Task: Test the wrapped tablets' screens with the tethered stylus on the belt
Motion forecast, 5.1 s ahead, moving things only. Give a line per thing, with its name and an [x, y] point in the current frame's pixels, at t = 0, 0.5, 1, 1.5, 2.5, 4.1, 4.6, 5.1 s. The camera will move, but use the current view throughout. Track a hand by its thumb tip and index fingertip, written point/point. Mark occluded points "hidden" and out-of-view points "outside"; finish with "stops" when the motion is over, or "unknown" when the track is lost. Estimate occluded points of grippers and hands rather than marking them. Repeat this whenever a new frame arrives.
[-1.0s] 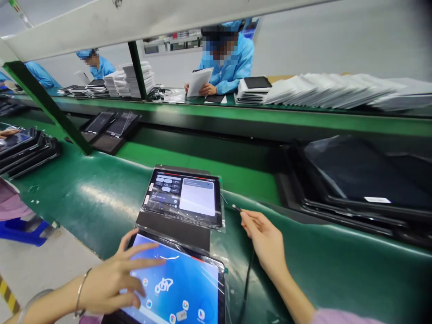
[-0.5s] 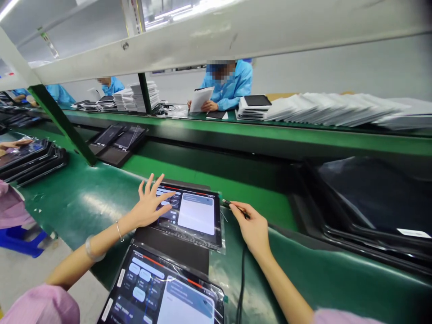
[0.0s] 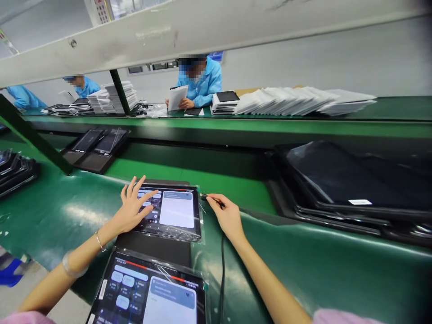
black tethered stylus with cord: [209, 199] [208, 197] [207, 198] [211, 209] [236, 270] [208, 199] [207, 202] [206, 201]
left hand: [150, 204]/[157, 193] [133, 197]/[140, 190] [133, 201]/[140, 195] [129, 218]/[132, 201] outside/[135, 279] [125, 194]/[128, 187] unknown
right hand: [207, 197]/[206, 198] [208, 197]/[207, 198] [207, 198]/[206, 198] [213, 213]/[212, 213] [238, 281]/[239, 274] [207, 197]/[206, 197] [208, 202]/[205, 204] [205, 201]/[203, 202]

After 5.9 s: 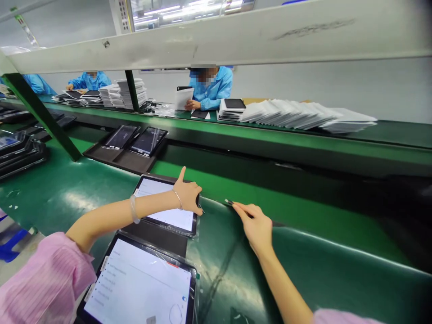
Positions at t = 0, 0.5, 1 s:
black tethered stylus with cord: [232, 204] [203, 303] [199, 299]
left hand: [203, 213]/[201, 193] [119, 220]/[118, 200] [101, 259]/[112, 247]
right hand: [232, 206]/[227, 208] [204, 307]/[200, 308] [201, 303]/[197, 303]

